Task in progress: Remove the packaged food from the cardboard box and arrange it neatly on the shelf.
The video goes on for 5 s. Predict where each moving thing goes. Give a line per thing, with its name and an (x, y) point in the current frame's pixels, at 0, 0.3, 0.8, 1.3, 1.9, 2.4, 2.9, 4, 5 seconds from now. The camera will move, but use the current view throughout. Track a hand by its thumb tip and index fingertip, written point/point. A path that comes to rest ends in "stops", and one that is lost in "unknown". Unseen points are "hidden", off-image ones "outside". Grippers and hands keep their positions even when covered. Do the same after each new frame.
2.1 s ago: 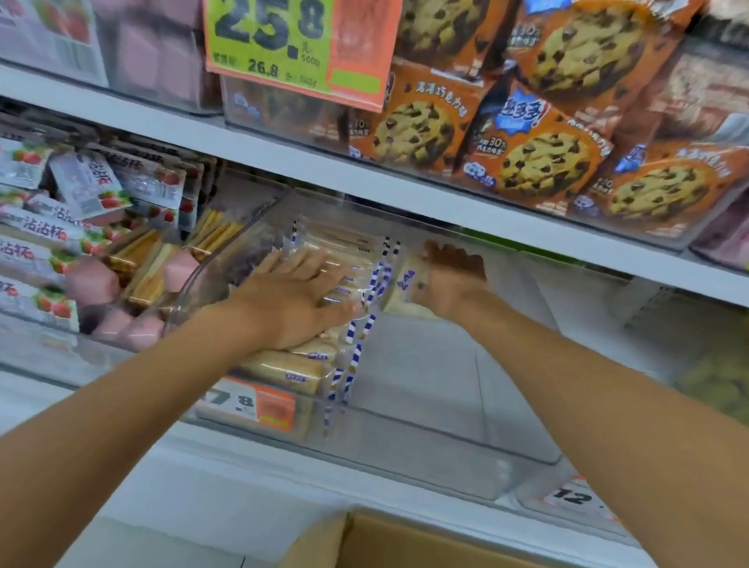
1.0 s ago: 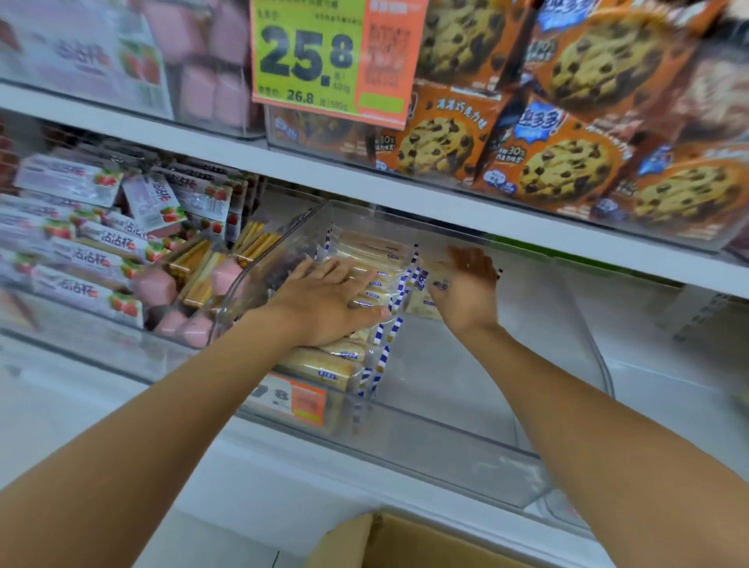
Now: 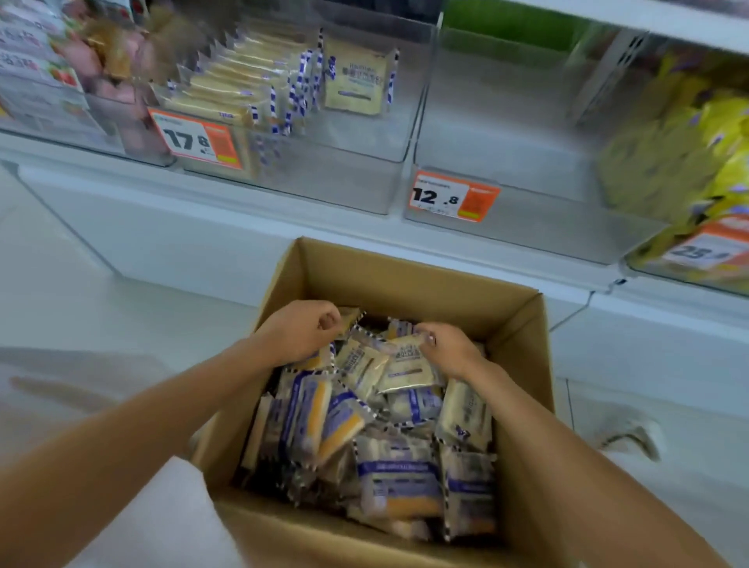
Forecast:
toast bread packet with blue-striped edges: (406, 364) (406, 364) (408, 391) (374, 324) (294, 274) (309, 223) (279, 8) (336, 49) (345, 54)
toast bread packet with blue-striped edges: (360, 365) (360, 365) (360, 365) (360, 365) (374, 327) (330, 259) (302, 74) (341, 89) (341, 90)
left hand: (340, 328)/(341, 325) (341, 330)/(345, 326) (342, 340)/(349, 332) (369, 317)/(366, 305) (298, 269)/(295, 266) (332, 242)/(329, 236) (304, 146)/(291, 83) (284, 79)/(283, 53) (278, 78)/(282, 61)
right hand: (419, 343)/(415, 327) (428, 366)/(430, 365) (408, 385)/(422, 379) (386, 317)/(380, 288) (393, 330)/(394, 325) (359, 256)/(391, 196) (318, 116)/(330, 41) (340, 98)/(359, 45) (328, 85)/(350, 49)

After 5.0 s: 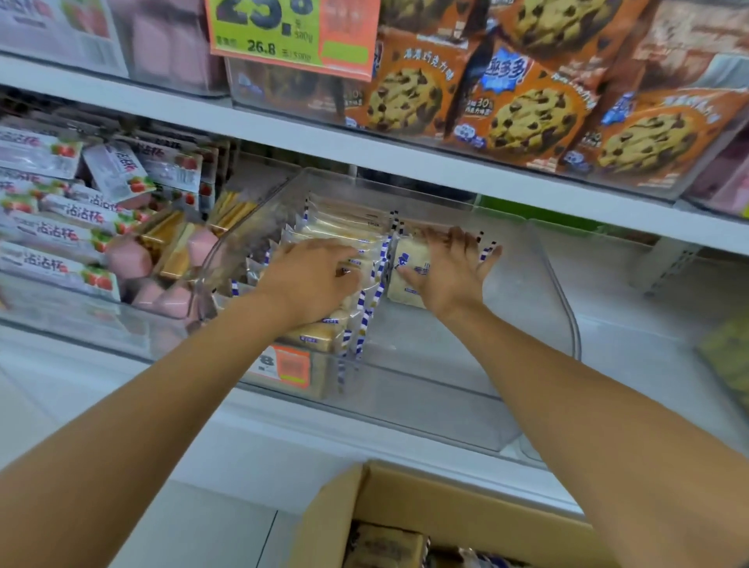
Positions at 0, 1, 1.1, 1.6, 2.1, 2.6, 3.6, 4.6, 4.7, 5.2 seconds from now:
toast bread packet with blue-striped edges: (426, 238) (442, 241) (442, 241) (442, 241) (442, 241) (442, 241) (442, 241) hidden hidden hidden
toast bread packet with blue-striped edges: (415, 269) (430, 278) (430, 278) (430, 278) (430, 278) (430, 278) (430, 278) hidden hidden hidden
toast bread packet with blue-striped edges: outside outside outside outside outside outside outside (460, 266) (451, 253) (426, 259)
toast bread packet with blue-striped edges: hidden hidden hidden hidden hidden outside outside (452, 292) (445, 278) (417, 299)
left hand: (358, 268)/(359, 245) (465, 539)/(464, 545) outside outside outside outside outside (453, 334)/(450, 280) (435, 307)/(432, 259) (390, 276)/(402, 249)
right hand: (401, 264)/(424, 228) (532, 558)/(516, 541) outside outside outside outside outside (457, 333)/(493, 256) (449, 312)/(483, 247) (413, 287)/(472, 226)

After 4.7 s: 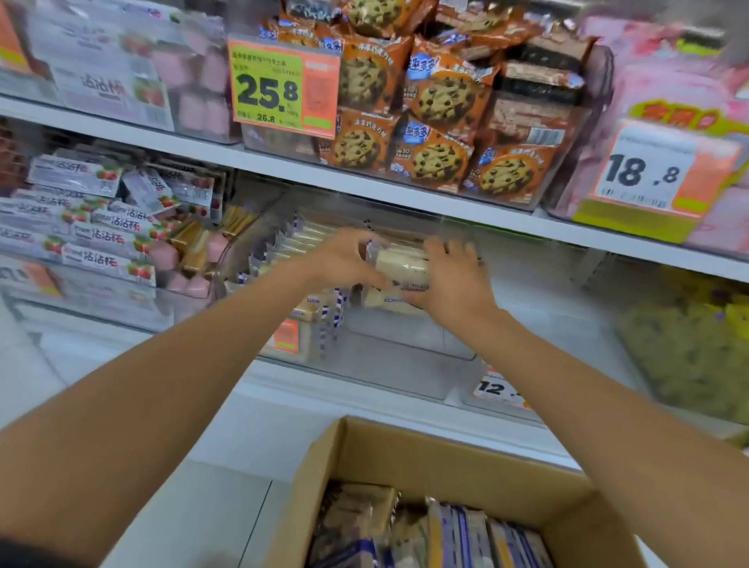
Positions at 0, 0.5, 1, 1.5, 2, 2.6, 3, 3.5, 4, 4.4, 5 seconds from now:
toast bread packet with blue-striped edges: (400, 251) (390, 257) (385, 257) (383, 258) (387, 259) (406, 274) hidden hidden hidden hidden hidden
toast bread packet with blue-striped edges: (400, 271) (386, 291) (382, 289) (382, 287) (382, 284) (390, 291) stops
toast bread packet with blue-striped edges: (458, 535) (458, 535) (458, 535) (458, 535) (458, 535) (450, 541) (441, 529) (436, 508) (387, 505) (405, 515) (412, 461)
toast bread packet with blue-striped edges: outside outside outside outside outside outside outside outside outside outside (450, 514)
left hand: (390, 290)/(390, 256) (363, 273)/(373, 251) (360, 275)/(375, 240) (364, 267)/(372, 243) (365, 270)/(364, 246) (394, 514)/(392, 499) (398, 535)/(400, 520) (448, 537)/(443, 516) (399, 520)/(390, 499) outside/(425, 530) (443, 490)/(422, 457)
right hand: (402, 295)/(427, 247) (381, 280)/(427, 232) (380, 305)/(402, 240) (390, 310)/(389, 243) (383, 290)/(398, 258) (494, 567)/(486, 555) (487, 545)/(471, 540) (505, 530)/(484, 531) outside/(477, 563) (487, 516)/(474, 505) (463, 523)/(478, 443)

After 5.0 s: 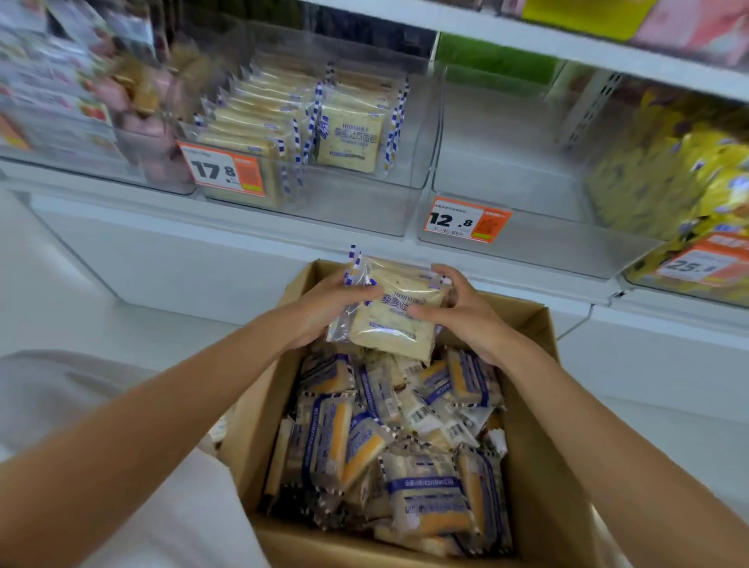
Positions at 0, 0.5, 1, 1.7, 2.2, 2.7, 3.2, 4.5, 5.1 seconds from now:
toast bread packet with blue-striped edges: (372, 287) (343, 68) (349, 119) (349, 124) (358, 125) hidden hidden hidden hidden
toast bread packet with blue-striped edges: (396, 314) (350, 110) (346, 152) (346, 156) (350, 155) (350, 155) (350, 155) (350, 155) hidden
toast bread packet with blue-striped edges: (472, 377) (472, 377) (472, 377) (472, 377) (466, 380) (450, 365) (403, 351) (356, 303) (352, 85)
toast bread packet with blue-striped edges: (433, 382) (433, 382) (433, 382) (433, 382) (433, 382) (433, 382) hidden (388, 299) (352, 125)
left hand: (388, 294)/(377, 278) (329, 117)/(309, 59) (332, 139)/(337, 107) (334, 127)/(335, 102) (371, 318)/(377, 312) (367, 349)/(372, 345) (400, 347)/(397, 344) (373, 307)/(374, 296) (331, 132)/(320, 102)
right hand: (403, 316)/(427, 267) (362, 122)/(384, 54) (369, 165)/(371, 100) (355, 149)/(371, 101) (455, 344)/(456, 339) (458, 378)/(463, 373) (443, 321)/(426, 332) (419, 306)/(449, 267) (369, 137)/(384, 76)

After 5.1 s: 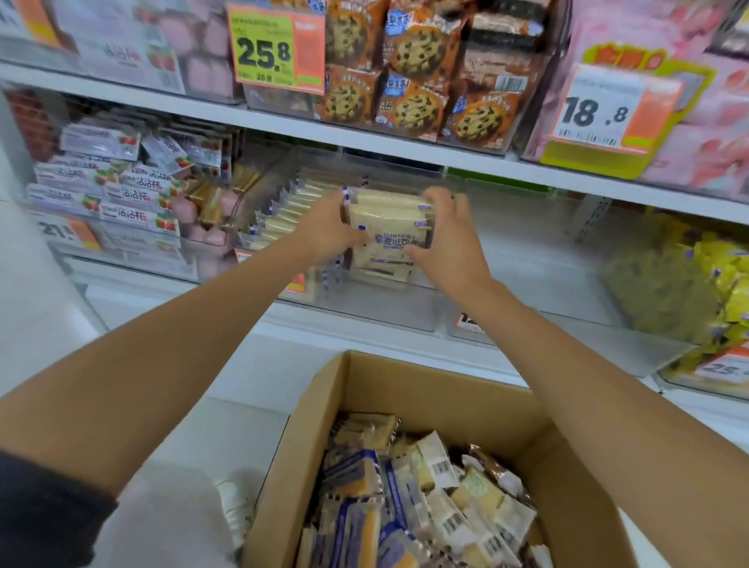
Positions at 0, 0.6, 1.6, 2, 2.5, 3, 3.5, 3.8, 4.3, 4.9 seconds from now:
toast bread packet with blue-striped edges: (390, 204) (381, 236) (379, 244) hidden hidden hidden hidden hidden hidden hidden
toast bread packet with blue-striped edges: (389, 235) (378, 266) (375, 275) (375, 275) (375, 275) (375, 275) (375, 275) (375, 275) (375, 275) hidden
toast bread packet with blue-striped edges: (404, 494) (404, 494) (404, 494) (402, 491) (424, 439) (433, 451) (415, 409) (345, 383) (339, 380) (397, 260)
toast bread packet with blue-striped edges: (350, 475) (350, 475) (350, 475) (350, 475) (350, 475) (350, 475) (350, 475) (354, 468) (414, 421) (414, 288)
left hand: (372, 243)/(362, 218) (351, 252)/(367, 222) (373, 428)/(376, 424) (389, 459)/(393, 448) (420, 450)/(426, 440) (427, 461)/(429, 440) (412, 407)/(406, 399) (337, 375)/(336, 370) (331, 370)/(335, 365) (405, 286)/(374, 270)
right hand: (407, 249)/(421, 201) (390, 273)/(402, 225) (437, 475)/(433, 465) (408, 518)/(417, 509) (470, 434)/(461, 430) (465, 467)/(494, 410) (455, 415)/(444, 412) (398, 483)/(373, 440) (444, 386)/(434, 401) (424, 289)/(454, 242)

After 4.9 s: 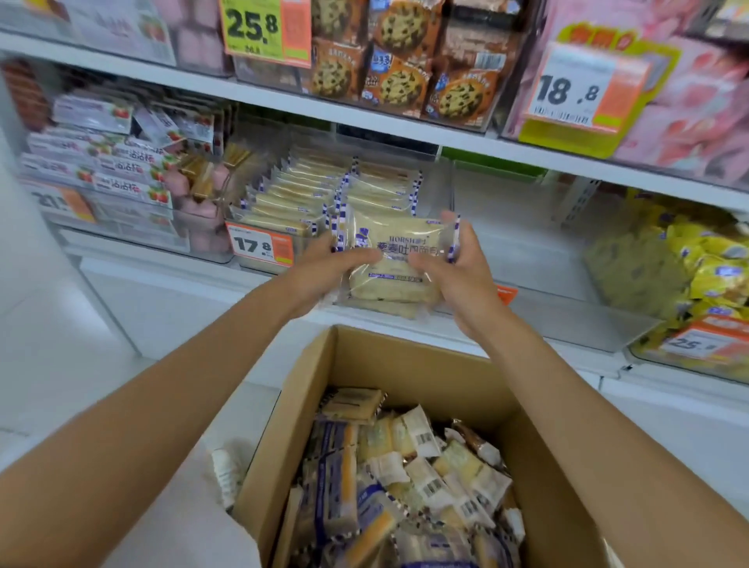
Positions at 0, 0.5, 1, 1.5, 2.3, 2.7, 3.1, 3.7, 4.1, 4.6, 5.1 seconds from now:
toast bread packet with blue-striped edges: (380, 232) (376, 178) (364, 241) (363, 244) (365, 234) stops
toast bread packet with blue-striped edges: (397, 260) (376, 203) (361, 266) (361, 269) (360, 262) stops
toast bread packet with blue-striped edges: (352, 405) (352, 405) (352, 405) (352, 405) (352, 405) (351, 403) (379, 393) (315, 365) (330, 358) (403, 395) (407, 325)
toast bread packet with blue-striped edges: (330, 492) (330, 492) (330, 492) (330, 492) (330, 492) (330, 492) (330, 492) (330, 490) (341, 477) (412, 366) (412, 304)
left hand: (386, 256)/(359, 242) (361, 209)/(355, 183) (357, 210)/(361, 184) (343, 218)/(350, 201) (355, 357)/(358, 358) (322, 369)/(328, 365) (343, 364)/(335, 347) (322, 375)/(317, 367) (329, 368)/(326, 356) (412, 403)/(392, 363) (404, 336)/(406, 282)
right hand: (404, 259)/(434, 215) (385, 203)/(414, 149) (367, 239)/(364, 206) (366, 209)/(390, 201) (422, 401)/(416, 393) (366, 400)/(371, 414) (411, 412)/(413, 398) (332, 454)/(340, 436) (359, 446)/(361, 443) (437, 339)/(432, 347) (399, 336)/(415, 298)

